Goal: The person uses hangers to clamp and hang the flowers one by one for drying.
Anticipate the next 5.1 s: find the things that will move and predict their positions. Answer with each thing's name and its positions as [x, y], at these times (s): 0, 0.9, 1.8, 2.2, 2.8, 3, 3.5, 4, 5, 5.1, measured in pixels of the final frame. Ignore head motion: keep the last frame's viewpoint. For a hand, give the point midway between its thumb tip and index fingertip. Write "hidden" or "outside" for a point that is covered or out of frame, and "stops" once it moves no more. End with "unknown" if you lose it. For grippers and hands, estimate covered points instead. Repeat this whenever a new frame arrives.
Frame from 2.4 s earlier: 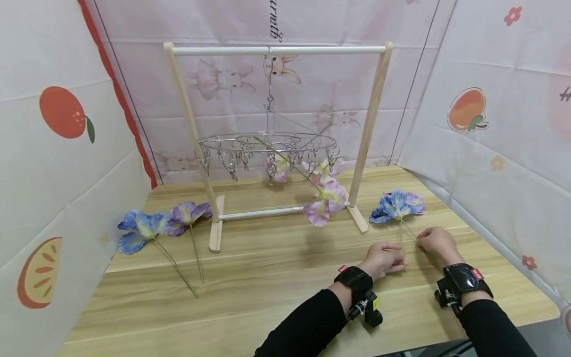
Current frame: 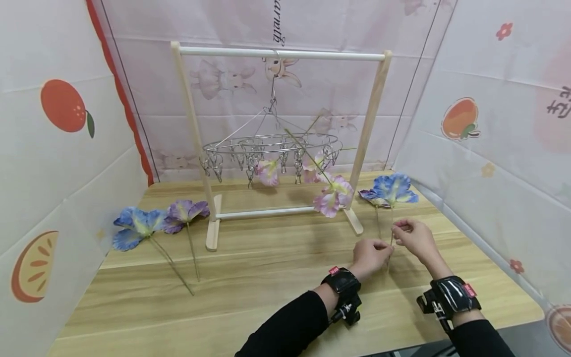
blue artificial flower: [393, 193] [387, 204] [305, 236] [251, 236] [218, 232] [212, 226] [212, 225] [243, 206] [251, 189] [251, 189]
left hand: [388, 248] [370, 250] [280, 213] [250, 201] [243, 209] [236, 208] [236, 206] [257, 182] [233, 192] [222, 197]
right hand: [389, 226] [380, 225] [311, 223] [274, 219] [249, 225] [253, 203] [248, 176] [260, 179] [233, 205] [219, 206]

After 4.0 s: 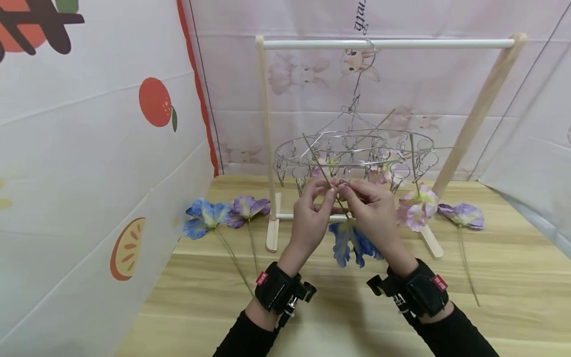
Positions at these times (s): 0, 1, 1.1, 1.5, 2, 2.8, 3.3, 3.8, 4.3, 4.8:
blue artificial flower: [350, 238] [380, 228] stops
purple artificial flower: [247, 210] [247, 210] [247, 210] [247, 210] [247, 210] [248, 198] [231, 173] [228, 180] [239, 188] [229, 203]
left hand: [330, 189] [304, 198] [291, 202] [248, 212] [238, 234] [246, 235] [239, 215] [232, 225] [237, 238] [219, 224]
right hand: [335, 187] [307, 215] [292, 215] [256, 209] [250, 231] [255, 242] [240, 231] [237, 208] [235, 214] [232, 221]

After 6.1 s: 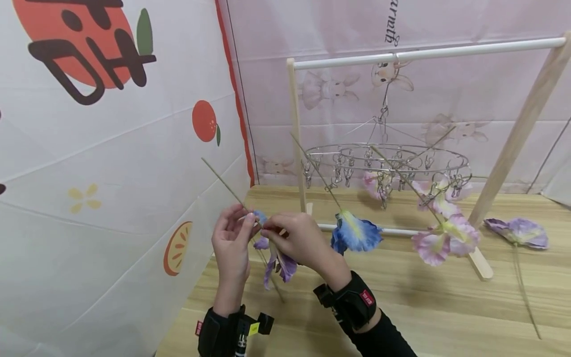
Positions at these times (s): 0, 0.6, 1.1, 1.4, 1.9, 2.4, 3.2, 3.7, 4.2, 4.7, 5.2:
purple artificial flower: [278, 261] [288, 259] [305, 265] [315, 268] [327, 275] [335, 284] [383, 273] [400, 268] [391, 271] [395, 253] [366, 225]
left hand: [245, 210] [256, 218] [276, 221] [285, 222] [300, 226] [312, 234] [352, 223] [366, 215] [369, 213] [364, 213] [330, 220]
right hand: [258, 233] [320, 176] [346, 182] [370, 184] [404, 201] [367, 213] [369, 217] [370, 216] [371, 215] [388, 221] [332, 237]

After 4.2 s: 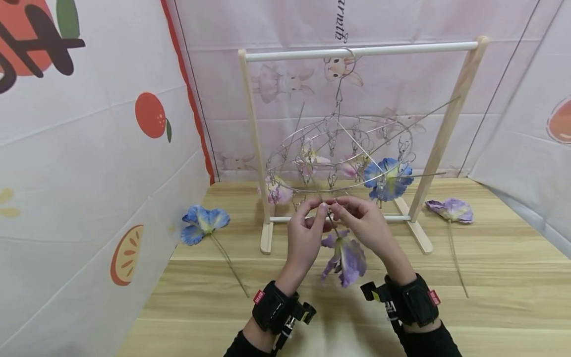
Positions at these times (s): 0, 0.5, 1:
purple artificial flower: [344, 256] [348, 239] [321, 215]
left hand: [324, 203] [320, 203] [288, 213]
right hand: [326, 205] [341, 210] [290, 229]

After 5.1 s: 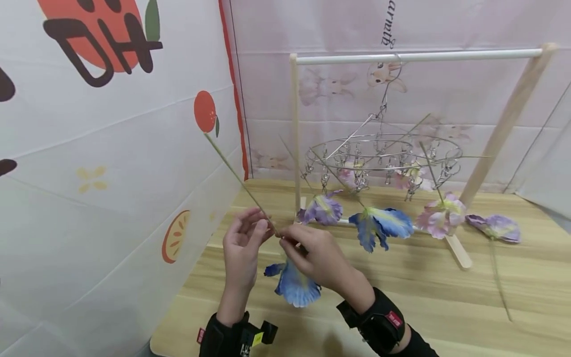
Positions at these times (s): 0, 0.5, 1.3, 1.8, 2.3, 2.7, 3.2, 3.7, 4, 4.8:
blue artificial flower: [294, 278] [301, 281] [306, 279] [309, 282] [314, 284] [312, 284] [309, 287] [310, 284] [311, 281] [331, 255]
left hand: [259, 216] [270, 222] [275, 228] [277, 231] [285, 232] [285, 233] [289, 237] [294, 234] [293, 233] [306, 212]
right hand: [275, 241] [282, 236] [360, 178] [399, 179] [359, 192] [322, 229] [321, 204] [316, 204] [313, 201] [314, 206]

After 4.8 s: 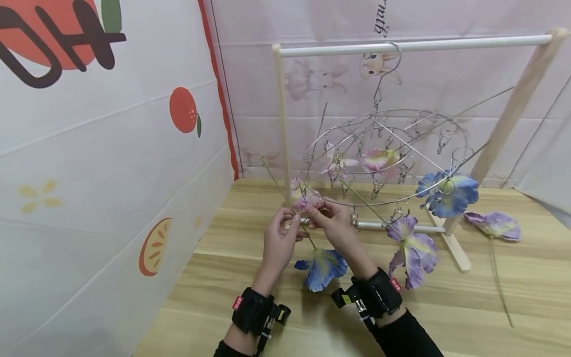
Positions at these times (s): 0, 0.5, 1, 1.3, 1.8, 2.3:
blue artificial flower: [321, 265] [329, 262] [322, 261] [322, 257] [326, 223] [326, 223]
left hand: [296, 216] [301, 213] [300, 206] [294, 200] [269, 230] [288, 241]
right hand: [304, 210] [303, 210] [302, 203] [301, 210] [285, 241] [348, 253]

